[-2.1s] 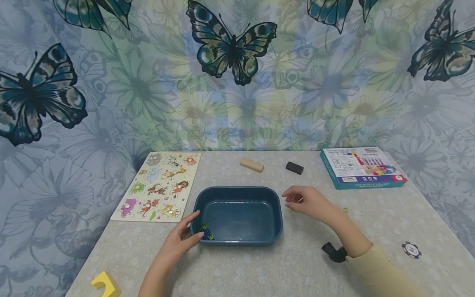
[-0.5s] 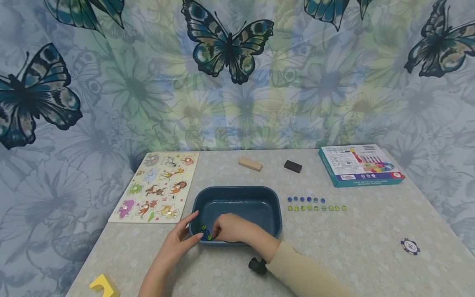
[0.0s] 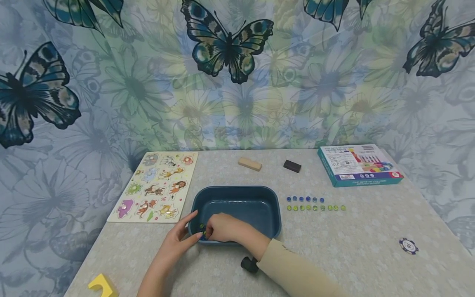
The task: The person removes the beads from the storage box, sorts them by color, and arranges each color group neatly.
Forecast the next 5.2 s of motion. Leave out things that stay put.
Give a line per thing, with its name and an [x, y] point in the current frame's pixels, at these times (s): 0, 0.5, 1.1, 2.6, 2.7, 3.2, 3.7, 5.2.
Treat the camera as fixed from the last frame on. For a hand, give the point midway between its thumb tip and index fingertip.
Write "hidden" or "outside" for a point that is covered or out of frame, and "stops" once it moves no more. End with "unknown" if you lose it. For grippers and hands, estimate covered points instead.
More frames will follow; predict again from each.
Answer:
blue glass bead: [207, 233] [216, 226] [260, 204] [329, 200] stops
right hand: [202, 240] [211, 229] [253, 206] [321, 202] [321, 201] [307, 189] [256, 214] [200, 240]

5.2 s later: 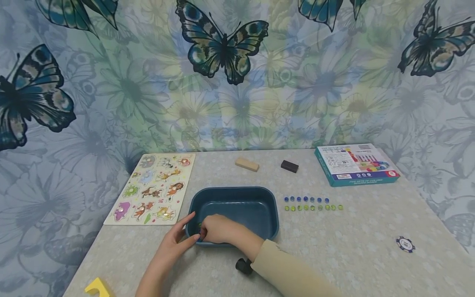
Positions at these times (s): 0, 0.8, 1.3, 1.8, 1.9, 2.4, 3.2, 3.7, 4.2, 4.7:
blue glass bead: [202, 235] [223, 209] [293, 189] [333, 199] stops
right hand: [197, 241] [218, 210] [285, 190] [325, 200] [325, 200] [325, 200] [298, 192] [243, 220] [213, 236] [196, 239]

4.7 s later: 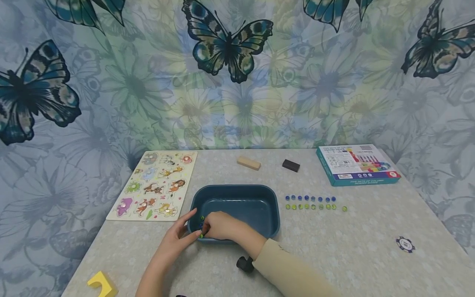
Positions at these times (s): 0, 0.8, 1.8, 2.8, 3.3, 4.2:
blue glass bead: [203, 232] [210, 223] [326, 195] [340, 198] stops
right hand: [198, 236] [205, 226] [319, 197] [332, 197] [305, 190] [214, 233]

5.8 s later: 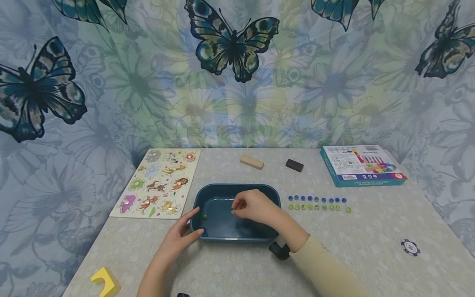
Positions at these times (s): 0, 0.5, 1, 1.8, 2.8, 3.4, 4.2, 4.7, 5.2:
green glass bead: [233, 211] [284, 196] [342, 198] [355, 210] stops
right hand: [227, 212] [278, 197] [336, 199] [350, 212] [346, 211] [349, 211] [268, 203] [226, 229] [202, 234]

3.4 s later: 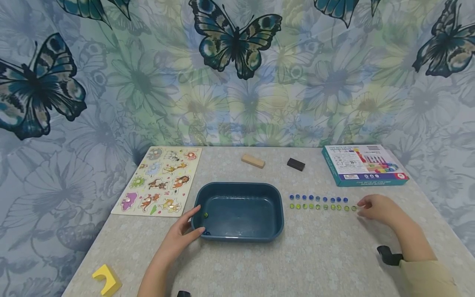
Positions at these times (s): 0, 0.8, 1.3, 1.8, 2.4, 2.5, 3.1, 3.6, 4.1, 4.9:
blue glass bead: hidden hidden hidden hidden [205, 227] [205, 227] [212, 220] [262, 198] [337, 191] [353, 200]
right hand: [351, 210] [270, 202] [228, 228] [203, 232] [200, 232] [199, 232] [206, 221] [255, 201] [330, 193] [348, 204]

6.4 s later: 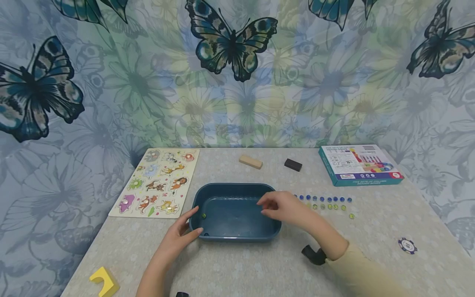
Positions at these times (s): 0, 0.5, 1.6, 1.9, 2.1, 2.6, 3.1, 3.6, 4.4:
blue glass bead: [206, 234] [206, 234] [210, 225] [227, 213] [251, 200] [343, 189] [357, 199] [357, 199] hidden
right hand: [254, 210] [213, 230] [205, 226] [222, 214] [246, 203] [334, 191] [351, 200] [350, 202] [304, 185]

